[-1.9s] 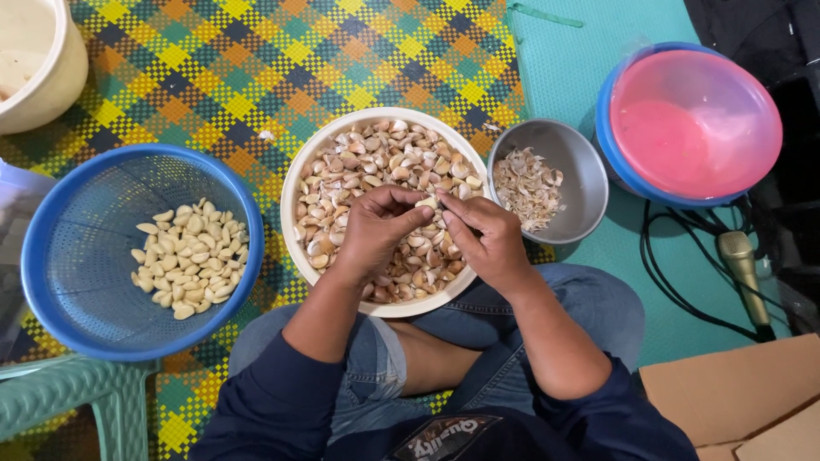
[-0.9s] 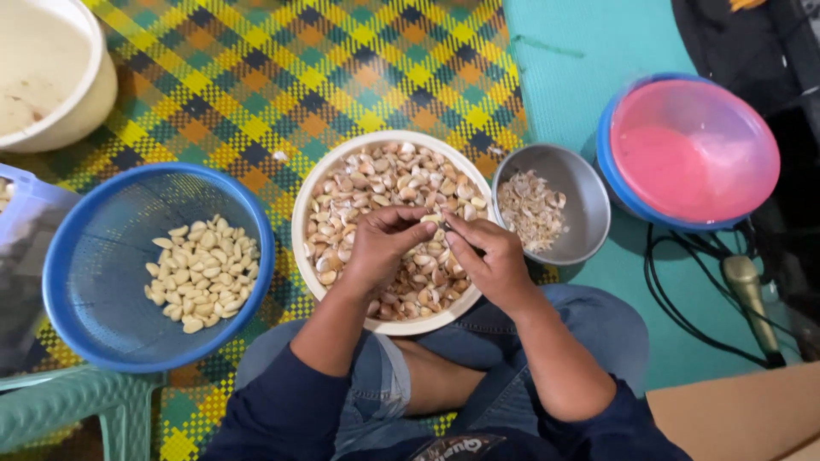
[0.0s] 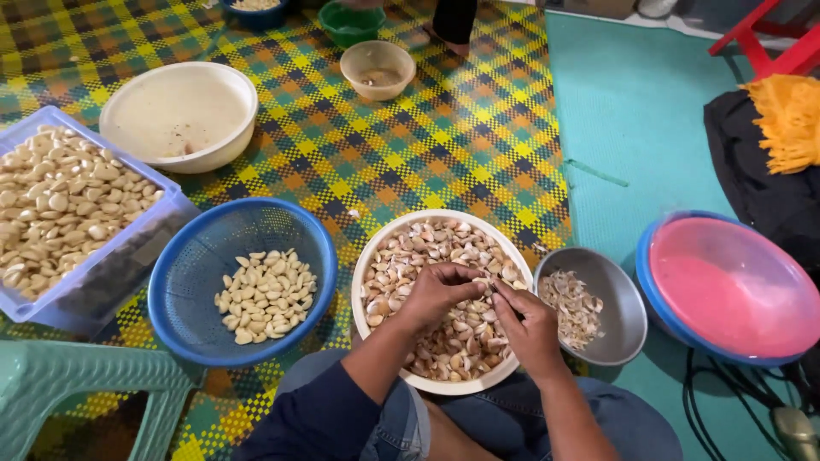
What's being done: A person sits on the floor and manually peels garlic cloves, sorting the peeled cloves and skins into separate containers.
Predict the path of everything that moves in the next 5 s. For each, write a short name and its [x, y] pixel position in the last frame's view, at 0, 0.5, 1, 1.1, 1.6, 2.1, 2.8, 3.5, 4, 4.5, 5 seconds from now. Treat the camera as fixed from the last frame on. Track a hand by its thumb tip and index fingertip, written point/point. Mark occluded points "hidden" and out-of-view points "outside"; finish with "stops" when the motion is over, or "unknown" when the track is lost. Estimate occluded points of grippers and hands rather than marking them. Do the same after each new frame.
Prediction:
large garlic clove: [482, 283] [471, 286] hidden hidden hidden hidden [390, 302] [357, 326] [370, 304] [384, 302] [371, 304]
small knife with yellow and red handle: [502, 296] [502, 300] [480, 329] [470, 325] [479, 383] [481, 377] [469, 336] [449, 300] [491, 271] [541, 237] [519, 275]
white basin of unpeeled garlic: [443, 301] [443, 301] [443, 301] [443, 301] [443, 301] [443, 301] [441, 263] [427, 230] [441, 239] stops
left hand: [488, 289]/[482, 272] [468, 288]/[472, 281] [426, 286]/[429, 268] [415, 289]/[416, 268] [384, 301]/[378, 281] [385, 299]/[381, 281] [395, 308]/[389, 288] [357, 329]/[360, 305] [371, 309]/[373, 294] [383, 305]/[388, 295] [368, 304]/[377, 298]
right hand: [494, 294]/[492, 277] [496, 298]/[488, 286] [465, 330]/[473, 326] [462, 329]/[461, 308] [422, 360]/[420, 340] [419, 356]/[414, 332] [407, 323]/[410, 301] [392, 299]/[397, 259] [423, 246]/[438, 240] [468, 241]/[471, 232] [416, 294]/[398, 272]

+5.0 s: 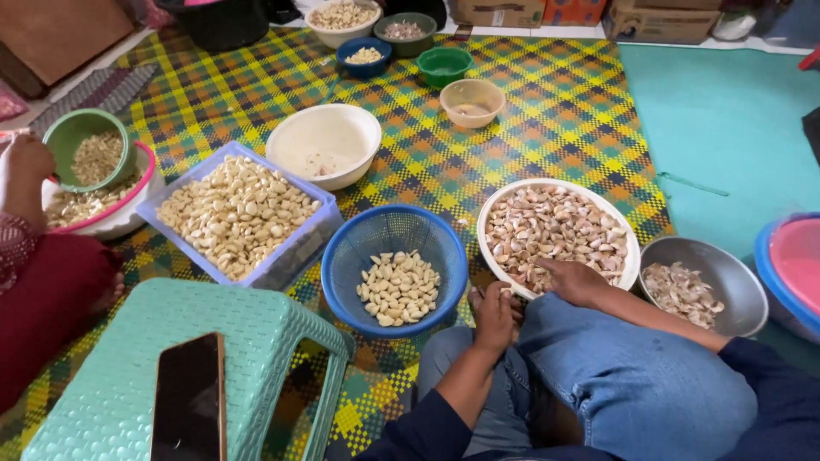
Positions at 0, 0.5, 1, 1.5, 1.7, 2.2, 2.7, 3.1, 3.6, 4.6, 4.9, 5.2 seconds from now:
large garlic clove: [506, 292] [501, 290] [509, 295] [547, 293] hidden hidden hidden hidden hidden [612, 262] stops
small knife with yellow and red handle: [656, 261] [636, 296] [616, 329] [622, 310] [622, 305] [627, 306] [627, 306] [627, 307] hidden hidden [659, 257] [660, 258]
white basin of unpeeled garlic: [557, 241] [563, 244] [563, 244] [563, 244] [566, 242] [559, 238] [561, 234] [564, 241] [568, 286] [578, 276] stops
left hand: [505, 291]/[510, 287] [502, 290]/[507, 285] [509, 294]/[513, 288] [549, 295]/[549, 289] [557, 277]/[550, 268] [562, 284]/[557, 277] [584, 297]/[578, 290] [581, 303]/[574, 299] [596, 356]/[587, 356] [605, 265]/[604, 253] [602, 261]/[601, 250] [601, 264]/[597, 254]
right hand: [553, 281]/[531, 263] [569, 289]/[552, 275] [630, 337]/[609, 320] [636, 313]/[610, 301] [635, 309]/[610, 297] [631, 306]/[612, 300] [625, 309]/[608, 303] [625, 309]/[606, 300] [634, 306]/[615, 298] [668, 248]/[649, 226] [648, 259]/[641, 233] [645, 259]/[636, 233]

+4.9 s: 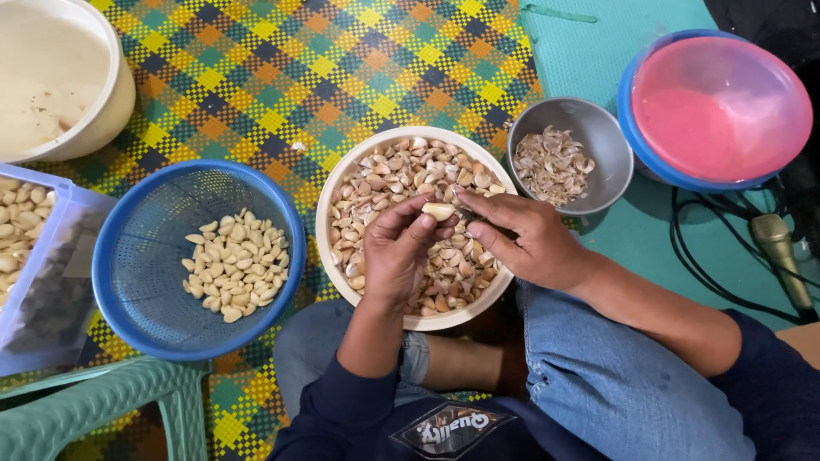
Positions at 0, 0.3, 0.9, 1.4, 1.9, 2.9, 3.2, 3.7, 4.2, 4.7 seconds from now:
small knife with yellow and red handle: [482, 220] [479, 229] [467, 230] [464, 228] [463, 227] [465, 228] [465, 226] [480, 228] stops
left hand: [428, 217]/[427, 198] [429, 219]/[425, 202] [429, 226]/[420, 211] stops
right hand: [469, 225]/[456, 189] [463, 232]/[445, 197] [462, 235]/[441, 201] [462, 234]/[439, 201] [459, 231]/[438, 200] [466, 232]/[444, 204] [469, 225]/[444, 203] [463, 237]/[444, 200] [464, 235]/[449, 203] [461, 234]/[448, 209]

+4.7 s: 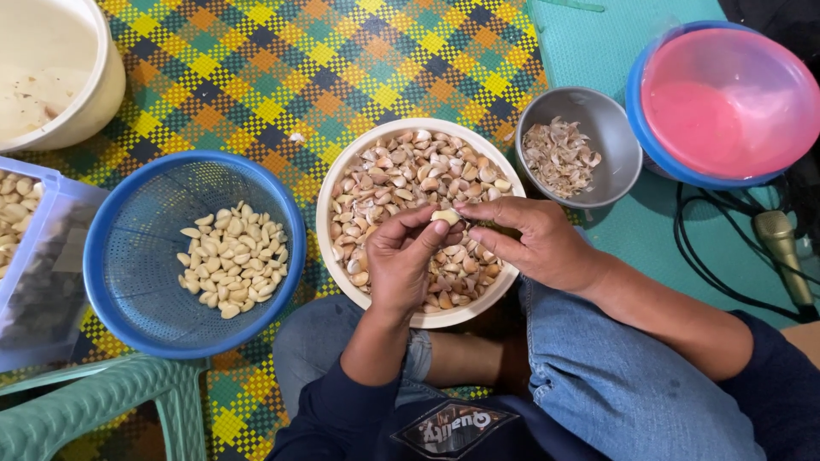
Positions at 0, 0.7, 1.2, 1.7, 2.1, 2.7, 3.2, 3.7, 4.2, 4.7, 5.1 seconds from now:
left hand: [442, 224]/[433, 210] [441, 227]/[433, 207] [441, 225]/[433, 200] [442, 226]/[432, 202] [442, 223]/[436, 199] [447, 227]/[432, 196] [450, 225]/[429, 194] [458, 231]/[441, 213] [460, 233]/[441, 219] stops

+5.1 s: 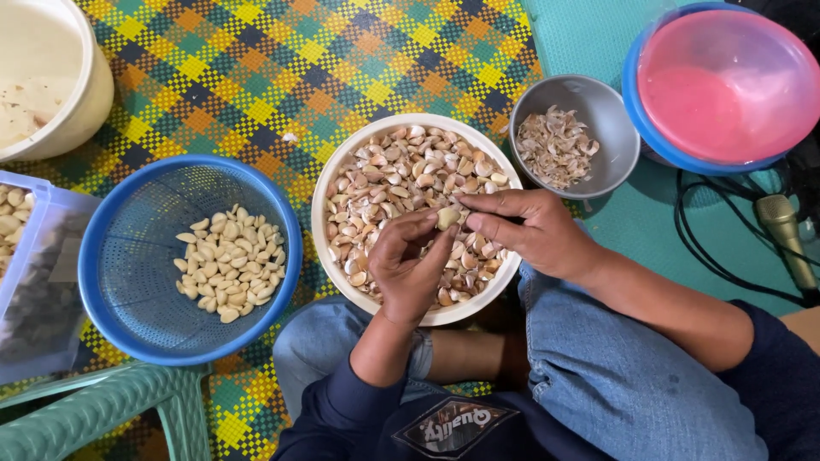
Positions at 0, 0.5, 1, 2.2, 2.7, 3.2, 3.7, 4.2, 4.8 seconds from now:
left hand: [453, 230]/[433, 222] [441, 227]/[419, 215] [450, 231]/[433, 228] [455, 231]/[437, 236] [438, 222]/[416, 213] [431, 222]/[428, 197] [447, 226]/[429, 192] [441, 230]/[433, 199] [451, 232]/[435, 198]
right hand: [472, 220]/[457, 196] [470, 222]/[456, 188] [461, 242]/[446, 196] [470, 227]/[456, 197] [479, 214]/[462, 187] [474, 216]/[460, 186] [468, 229]/[455, 189] [466, 237]/[452, 198] [470, 236]/[457, 194]

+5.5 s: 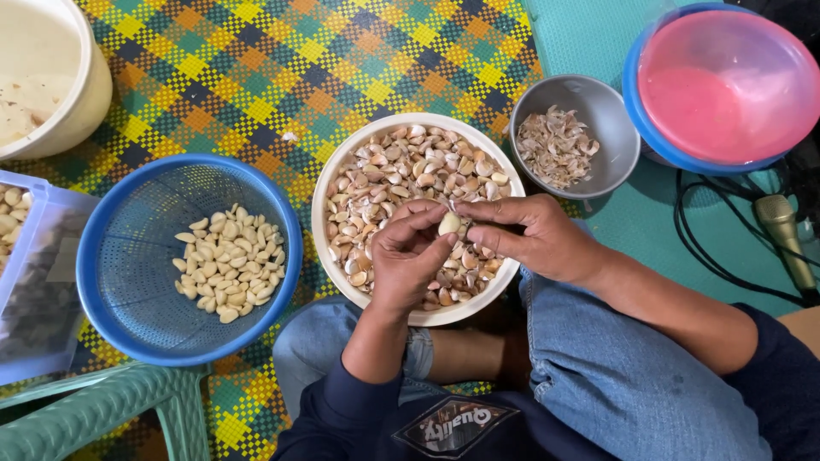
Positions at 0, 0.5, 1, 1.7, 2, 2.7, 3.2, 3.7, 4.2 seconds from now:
large garlic clove: [448, 224] [428, 208] [193, 220] hidden hidden hidden hidden hidden hidden
small knife with yellow and red handle: [492, 227] [504, 208] [611, 128] [616, 111] [524, 180] [528, 197] [514, 210] [507, 204] [590, 124]
slender garlic clove: hidden hidden hidden hidden hidden [482, 182] [464, 205] [471, 210] [453, 204]
left hand: [457, 236]/[441, 207] [435, 219]/[425, 197] [194, 222]/[173, 206] [430, 200]/[420, 169] [474, 227]/[476, 203] [462, 217]/[450, 187] [461, 210]/[454, 194] [465, 214]/[463, 204] [446, 214]/[443, 200]
right hand: [469, 235]/[455, 202] [476, 211]/[455, 184] [591, 122]/[628, 146] [600, 117]/[606, 108] [505, 184]/[498, 174] [491, 188]/[488, 185] [470, 216]/[471, 206] [480, 223]/[480, 211] [560, 130]/[563, 122]

